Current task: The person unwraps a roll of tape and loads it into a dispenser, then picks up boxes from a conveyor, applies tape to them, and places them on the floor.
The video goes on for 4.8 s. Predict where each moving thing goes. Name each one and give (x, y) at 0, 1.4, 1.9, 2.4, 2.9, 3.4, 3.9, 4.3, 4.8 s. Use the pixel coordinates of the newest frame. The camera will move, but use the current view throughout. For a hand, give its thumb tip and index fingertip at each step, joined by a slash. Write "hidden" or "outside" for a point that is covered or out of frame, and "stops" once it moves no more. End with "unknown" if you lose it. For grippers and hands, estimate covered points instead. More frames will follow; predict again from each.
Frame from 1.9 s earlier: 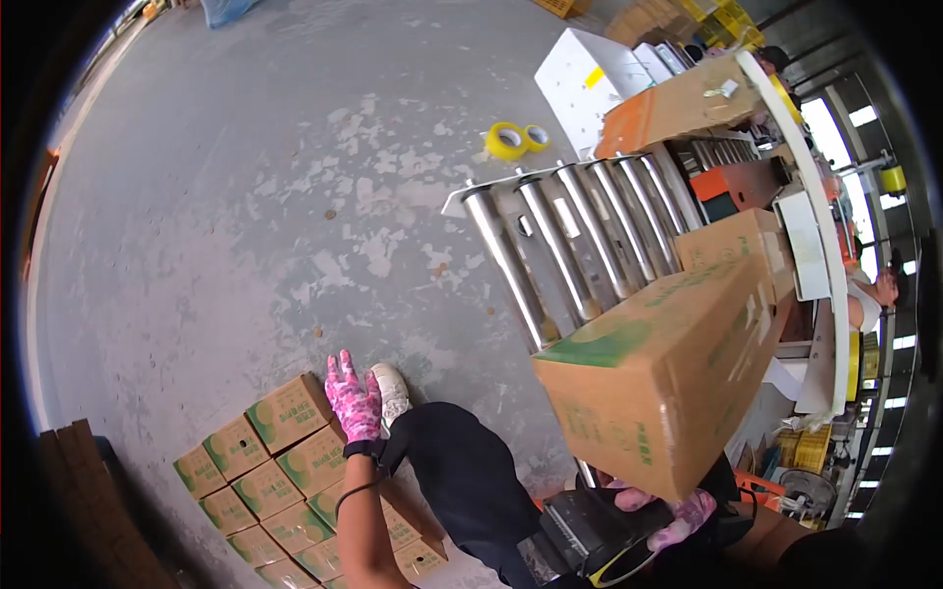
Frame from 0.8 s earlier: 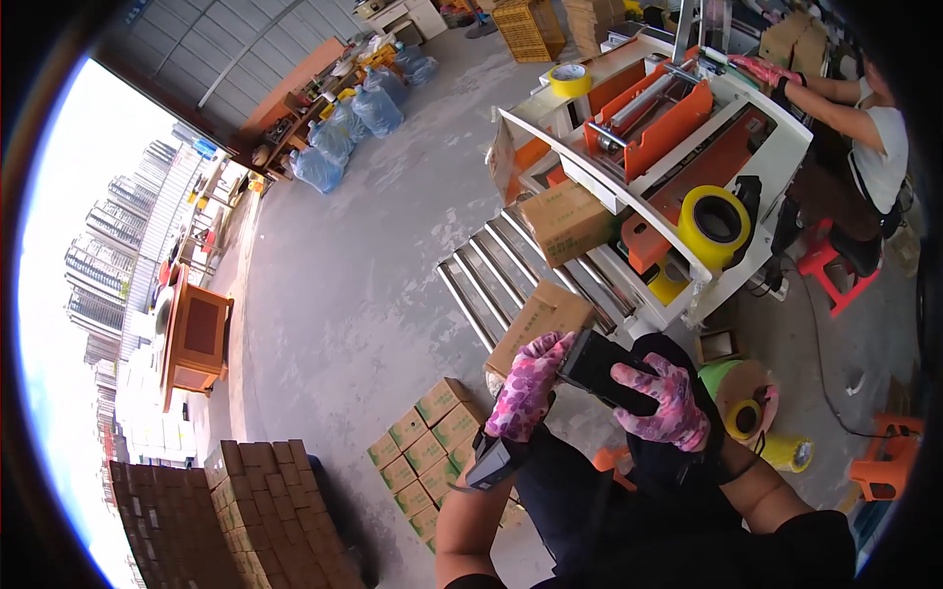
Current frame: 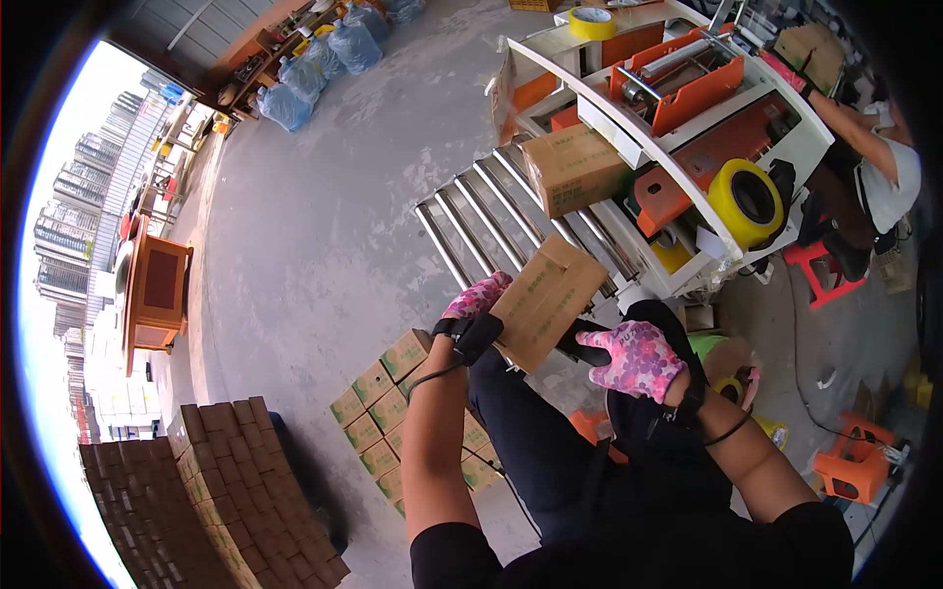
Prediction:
handheld tape dispenser with yellow roll: (592, 346) (586, 323) (643, 348) (518, 397) (500, 418) (512, 341) (550, 354) (542, 355) (542, 365)
brown carton with green print: (545, 302) (500, 299) (512, 331) (436, 473) (448, 509) (339, 427) (332, 410) stops
left hand: (511, 297)/(519, 293) (469, 316)/(461, 307) (525, 344)/(460, 311) (435, 487)/(417, 470) (455, 515)/(461, 501) (348, 435)/(354, 433) (337, 423)/(342, 420) (338, 422)/(344, 420) (342, 420)/(354, 423)
right hand: (598, 371)/(586, 335) (567, 323)/(564, 322) (655, 343)/(637, 296) (533, 423)/(527, 386) (516, 421)/(490, 385) (536, 356)/(508, 323) (563, 378)/(550, 333) (555, 381)/(547, 334) (553, 395)/(545, 345)

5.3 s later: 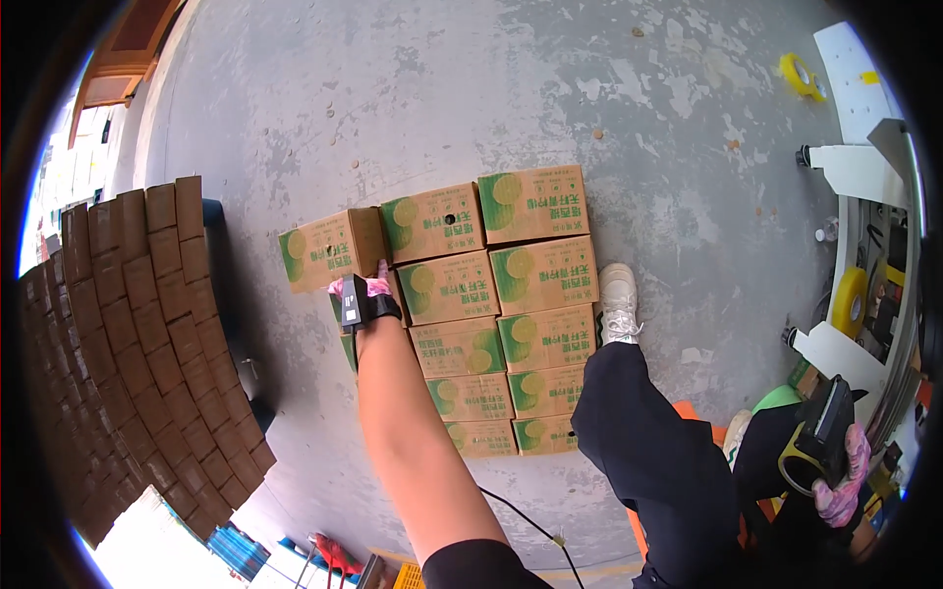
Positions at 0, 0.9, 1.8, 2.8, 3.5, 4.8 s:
handheld tape dispenser with yellow roll: (815, 439) (833, 479) hidden (872, 480) (836, 537) hidden
brown carton with green print: hidden hidden hidden (870, 384) (666, 453) (352, 322)
left hand: (380, 272)/(328, 283) (728, 309)/(683, 253) unknown
right hand: (812, 499)/(846, 434) (833, 513)/(859, 434) unknown

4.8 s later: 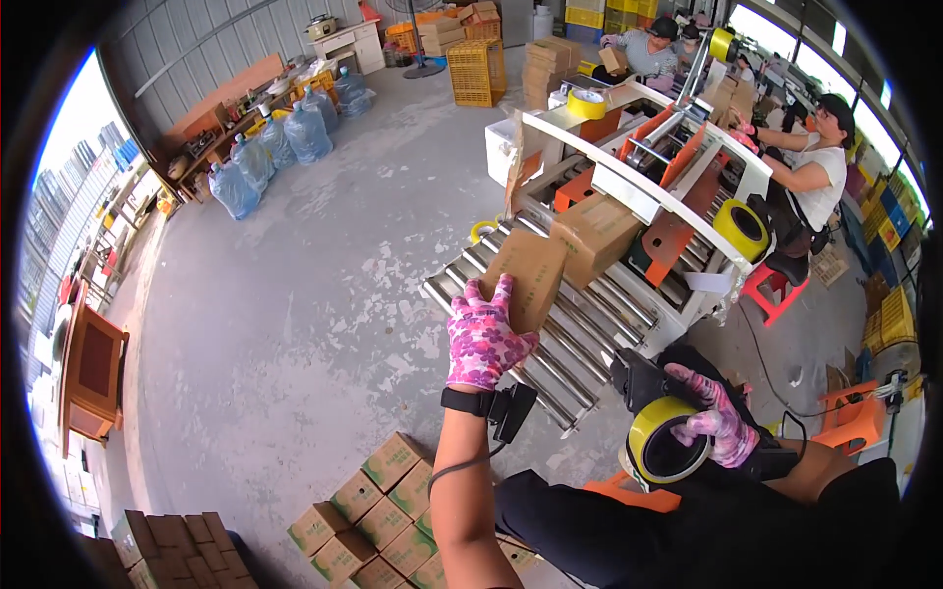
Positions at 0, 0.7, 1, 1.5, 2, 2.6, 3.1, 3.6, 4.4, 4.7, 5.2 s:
handheld tape dispenser with yellow roll: (656, 420) (681, 372) (703, 365) (667, 353) (661, 366) (614, 342) (556, 323) (628, 380) (685, 371) (704, 383) (645, 376)
brown carton with green print: (525, 278) (625, 319) (625, 319) (584, 339) (573, 351) (395, 565) (380, 584) (366, 586) stops
brown carton with green print: (595, 237) (595, 237) (595, 237) (595, 237) (595, 237) (595, 237) (595, 237) (595, 237) (595, 237) (595, 237) (560, 364)
left hand: (533, 337)/(510, 277) (628, 346)/(629, 355) (524, 283)/(524, 295) (539, 357)/(535, 357) (534, 341)/(511, 342) (421, 585)/(405, 585) outside (508, 376)/(442, 334) (639, 337)/(640, 345) (540, 294)/(536, 301) (548, 351)/(546, 352)
right hand: (690, 424)/(663, 370) (707, 404)/(708, 367) (717, 399)/(713, 363) (677, 352)/(652, 334) (674, 348)/(648, 340) (637, 313)/(628, 330) (549, 308)/(539, 320) (650, 378)/(626, 331) (706, 404)/(704, 363) (716, 418)/(712, 384) (671, 375)/(644, 354)

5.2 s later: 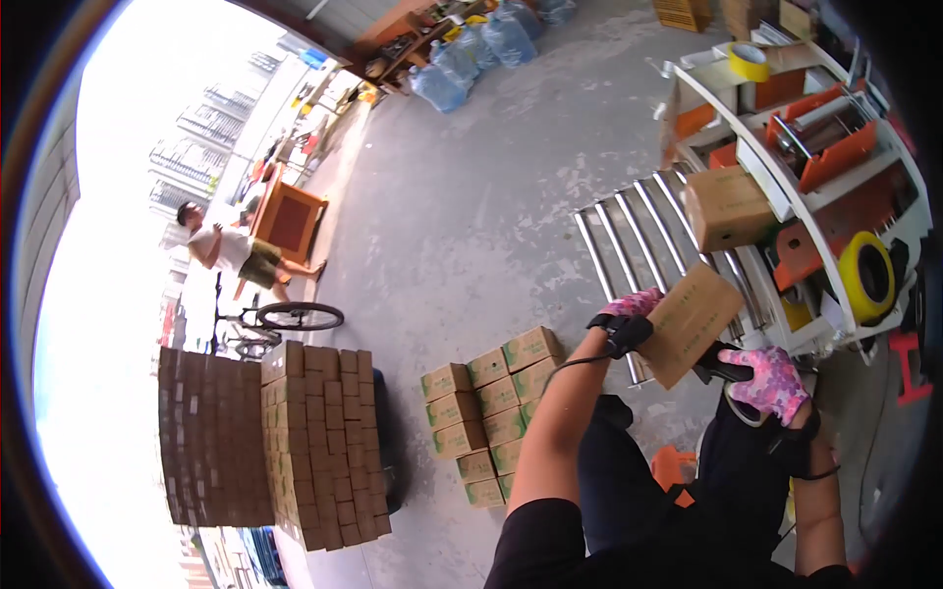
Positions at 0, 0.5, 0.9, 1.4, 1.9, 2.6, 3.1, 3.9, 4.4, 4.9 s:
handheld tape dispenser with yellow roll: (732, 380) (772, 372) (699, 332) (715, 284) (737, 381) (751, 384) (777, 417) (771, 389) (689, 411) (620, 374)
brown carton with green print: (688, 324) (705, 307) (483, 471) (487, 456) stops
brown carton with green print: (729, 208) (729, 208) (729, 208) (729, 208) (674, 247) (742, 323) (742, 323) (717, 337) (482, 473) (496, 493)
left hand: (680, 307)/(682, 307) (692, 382)/(665, 311) (490, 485)/(493, 485) (501, 472)/(502, 476) (654, 301)/(637, 229) (697, 307)/(725, 347) (664, 246)/(663, 257) (708, 329)/(686, 283) (503, 487)/(494, 486) (497, 505)/(505, 510)
right hand: (752, 396)/(745, 359) (779, 371)/(771, 332) (716, 335)/(704, 306) (723, 266)/(708, 260) (753, 390)/(767, 333) (751, 431)/(764, 388) (770, 460)/(776, 438) (764, 390)/(762, 359) (700, 410)/(684, 371) (621, 375)/(614, 340)

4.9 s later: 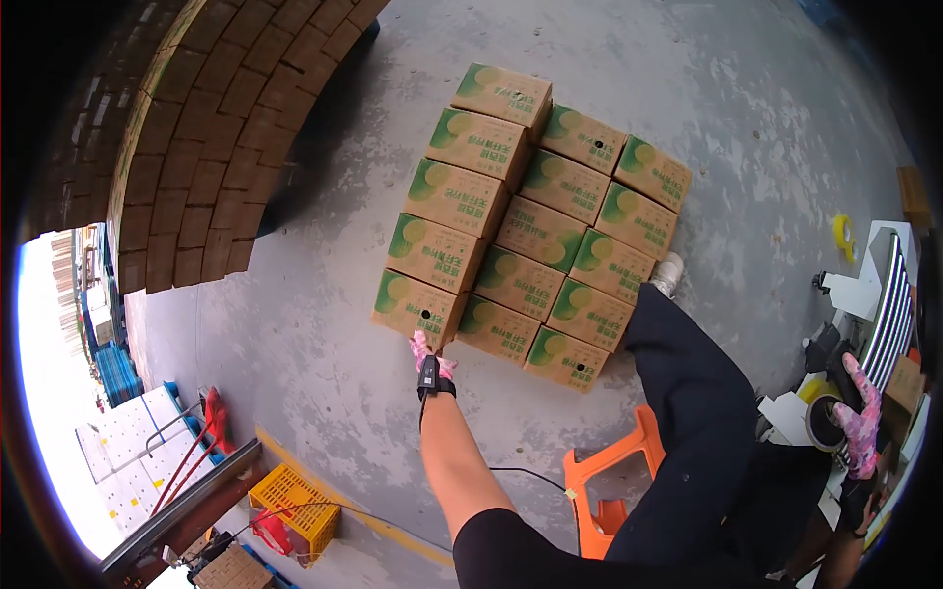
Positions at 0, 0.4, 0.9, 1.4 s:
handheld tape dispenser with yellow roll: (825, 398) (836, 409) (829, 527) (810, 554)
brown carton with green print: (417, 308) (434, 295) hidden hidden
left hand: (411, 329)/(410, 333) (453, 318)/(436, 323) (874, 376)/(902, 332) (885, 394)/(910, 373)
right hand: (841, 415)/(848, 361) (839, 431)/(851, 382) (825, 537)/(848, 508) (806, 564)/(821, 537)

